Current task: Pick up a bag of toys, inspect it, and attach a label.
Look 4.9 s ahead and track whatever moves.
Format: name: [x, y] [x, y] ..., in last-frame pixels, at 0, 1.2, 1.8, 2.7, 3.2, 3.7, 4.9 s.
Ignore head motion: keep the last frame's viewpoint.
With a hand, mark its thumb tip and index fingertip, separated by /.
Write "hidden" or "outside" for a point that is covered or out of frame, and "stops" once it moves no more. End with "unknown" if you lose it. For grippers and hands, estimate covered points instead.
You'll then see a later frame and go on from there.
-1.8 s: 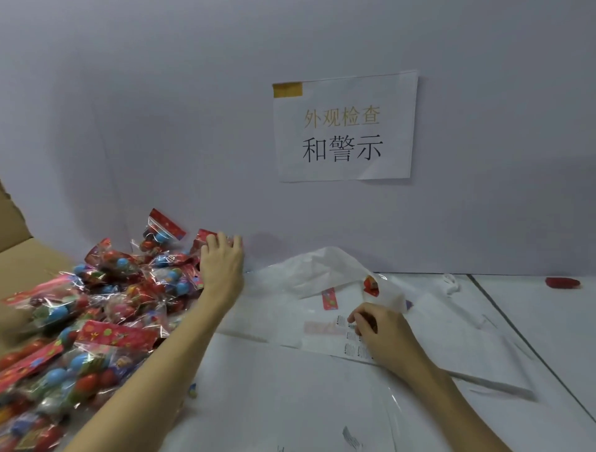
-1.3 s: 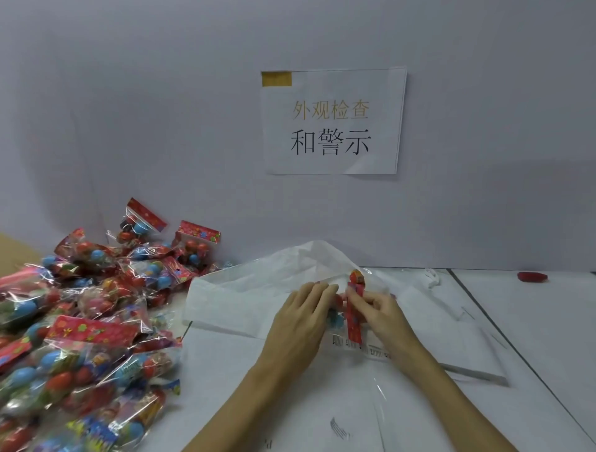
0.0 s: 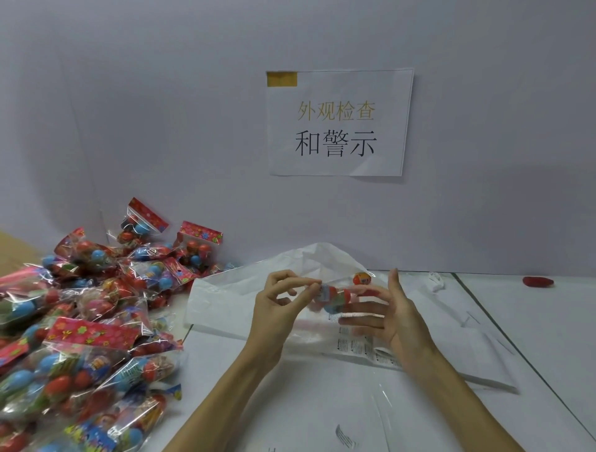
clear bag of toy eggs with red header: [331, 298] [341, 308] [328, 306] [333, 311] [333, 312] [317, 304] [320, 283]
left hand: [319, 286]/[316, 283] [311, 279]/[322, 281] [296, 283]/[302, 285] [314, 282]/[322, 283] [308, 278]/[317, 275] [305, 275]/[308, 276] [309, 284]/[296, 269]
right hand: [384, 270]/[349, 293] [355, 281]/[340, 293] [355, 293]/[351, 290] [346, 286]/[338, 271] [345, 291]/[341, 284] [352, 291]/[351, 287] [357, 292]/[355, 286]

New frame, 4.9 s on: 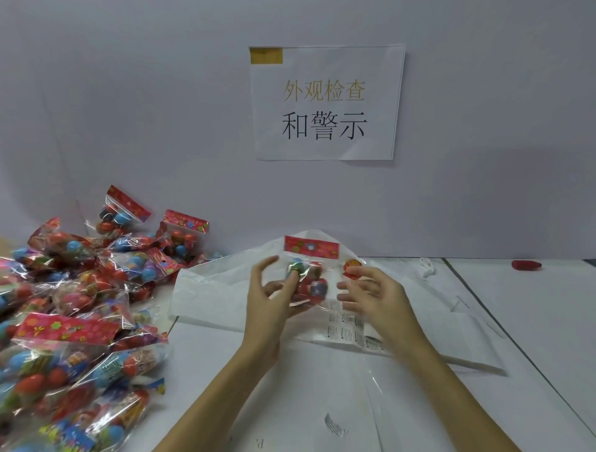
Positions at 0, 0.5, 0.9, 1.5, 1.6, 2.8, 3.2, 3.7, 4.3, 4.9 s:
clear bag of toy eggs with red header: [308, 271] [283, 266] [306, 277] [301, 275] [300, 275] [307, 269] [307, 269] [306, 269] [294, 290] [335, 270]
small white warning label: hidden hidden hidden hidden hidden [325, 286] [325, 285] [325, 287] [316, 302] [332, 302]
left hand: [297, 272]/[284, 257] [308, 303]/[300, 278] [320, 309]/[319, 303] [316, 310]/[314, 304] [315, 309]/[313, 303] [314, 281]/[306, 266] [316, 280]/[305, 266] [324, 280]/[306, 260] [288, 265]/[292, 270] [313, 270]/[314, 271]
right hand: [347, 280]/[345, 273] [333, 325]/[325, 292] [330, 304]/[323, 299] [330, 307]/[319, 299] [328, 308]/[320, 304] [333, 281]/[338, 263] [334, 282]/[336, 266] [329, 276]/[335, 269] [315, 297]/[309, 303] [352, 266]/[336, 267]

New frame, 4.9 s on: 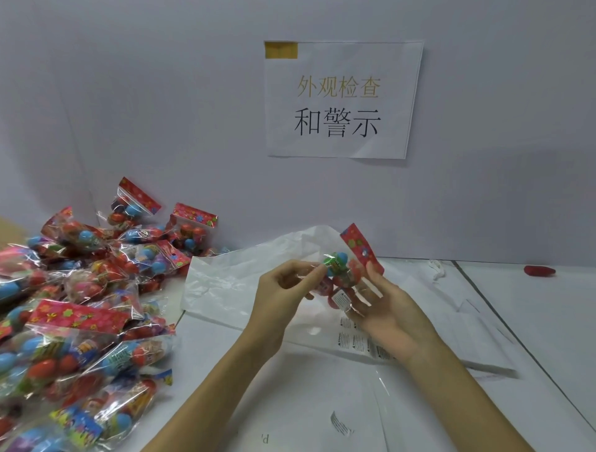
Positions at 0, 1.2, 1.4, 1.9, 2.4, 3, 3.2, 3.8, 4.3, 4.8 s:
clear bag of toy eggs with red header: [151, 259] [151, 259] [151, 259] [246, 229] [347, 289] [334, 292] [327, 283] [337, 291] [338, 287] [341, 300]
left hand: [324, 267]/[324, 268] [262, 266]/[259, 254] [203, 266]/[188, 241] [249, 249]/[244, 211] [357, 309]/[326, 253] [306, 272]/[310, 277] [295, 264]/[301, 267] [324, 281]/[325, 273] [305, 259]/[328, 266] [323, 274]/[331, 287]
right hand: [362, 265]/[345, 265] [416, 255]/[392, 242] [383, 265]/[356, 261] [359, 274]/[337, 275] [356, 271]/[345, 279] [353, 274]/[337, 278] [346, 292]/[340, 282] [363, 266]/[345, 269] [353, 270]/[340, 268] [351, 273]/[345, 274]

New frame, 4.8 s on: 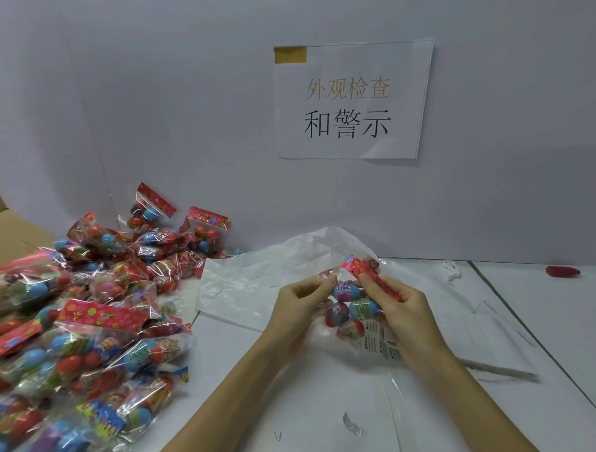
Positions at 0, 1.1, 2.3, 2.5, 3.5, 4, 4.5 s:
clear bag of toy eggs with red header: [352, 300] [321, 285] [353, 282] [350, 295] [327, 279] [332, 275] [320, 267]
left hand: [333, 275]/[342, 288] [311, 264]/[318, 262] [316, 268]/[334, 269] [325, 267]/[340, 279] [298, 256]/[339, 268] [332, 275]/[310, 256] [326, 295]/[335, 286]
right hand: [362, 274]/[356, 275] [342, 299]/[336, 290] [366, 275]/[356, 274] [361, 278]/[356, 278] [342, 298]/[333, 271] [338, 298]/[338, 277] [354, 324]/[349, 287]

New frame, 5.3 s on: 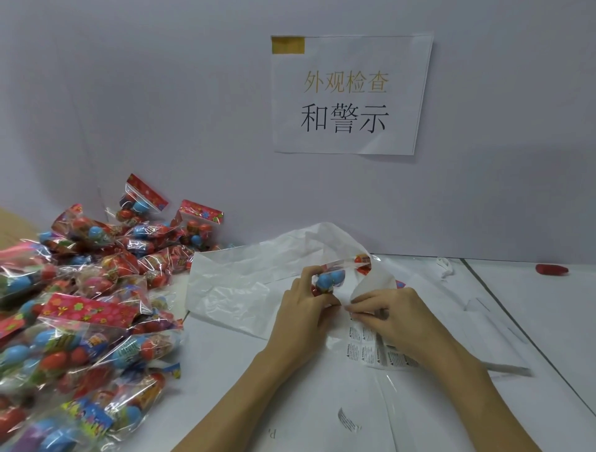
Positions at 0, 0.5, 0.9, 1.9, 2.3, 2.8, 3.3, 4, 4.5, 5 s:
clear bag of toy eggs with red header: [331, 278] [330, 277] [331, 276] [327, 269] [327, 270] [334, 268] [340, 256] [356, 294] [355, 262] [327, 278]
small white warning label: hidden hidden hidden [344, 286] [345, 286] [351, 286] [337, 280] [333, 303] hidden hidden
left hand: [337, 303]/[338, 303] [336, 304]/[337, 301] [337, 305]/[336, 301] [331, 273]/[336, 254] [346, 282]/[339, 254] [347, 284]/[341, 253] [339, 276]/[315, 252] [335, 269]/[347, 268] [342, 279]/[354, 267] [306, 262]/[304, 252]
right hand: [352, 319]/[345, 310] [356, 315]/[346, 303] [351, 306]/[351, 307] [350, 284]/[354, 278] [346, 285]/[354, 276] [356, 277]/[349, 275] [360, 278]/[356, 274] [373, 269]/[362, 270] [358, 281]/[358, 265] [345, 297]/[334, 290]

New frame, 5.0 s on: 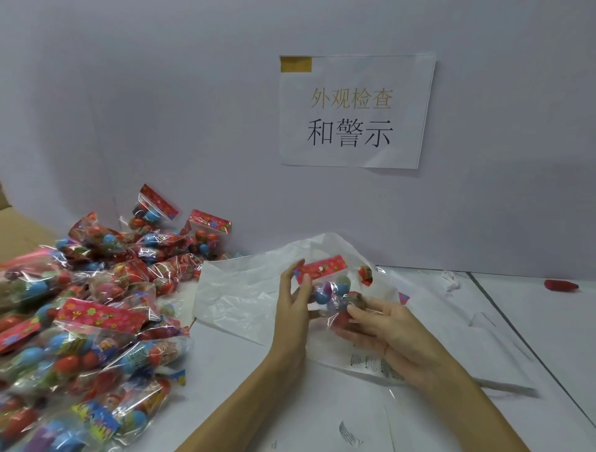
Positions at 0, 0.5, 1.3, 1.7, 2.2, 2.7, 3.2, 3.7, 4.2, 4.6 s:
clear bag of toy eggs with red header: [207, 233] [207, 233] [283, 233] [341, 295] [333, 296] [327, 281] [334, 299] [338, 324] [334, 280] [327, 279]
left hand: [309, 273]/[308, 262] [271, 264]/[272, 257] [293, 230]/[282, 212] [335, 280]/[304, 253] [315, 277]/[315, 273] [319, 283]/[317, 266] [314, 271]/[320, 273] [321, 274]/[329, 285] [295, 262]/[298, 255] [320, 275]/[313, 271]
right hand: [347, 308]/[336, 300] [414, 266]/[388, 257] [375, 282]/[349, 279] [368, 279]/[356, 283] [361, 287]/[345, 288] [355, 295]/[356, 264] [366, 286]/[354, 280] [355, 288]/[345, 285] [356, 290]/[344, 270] [351, 290]/[351, 269]

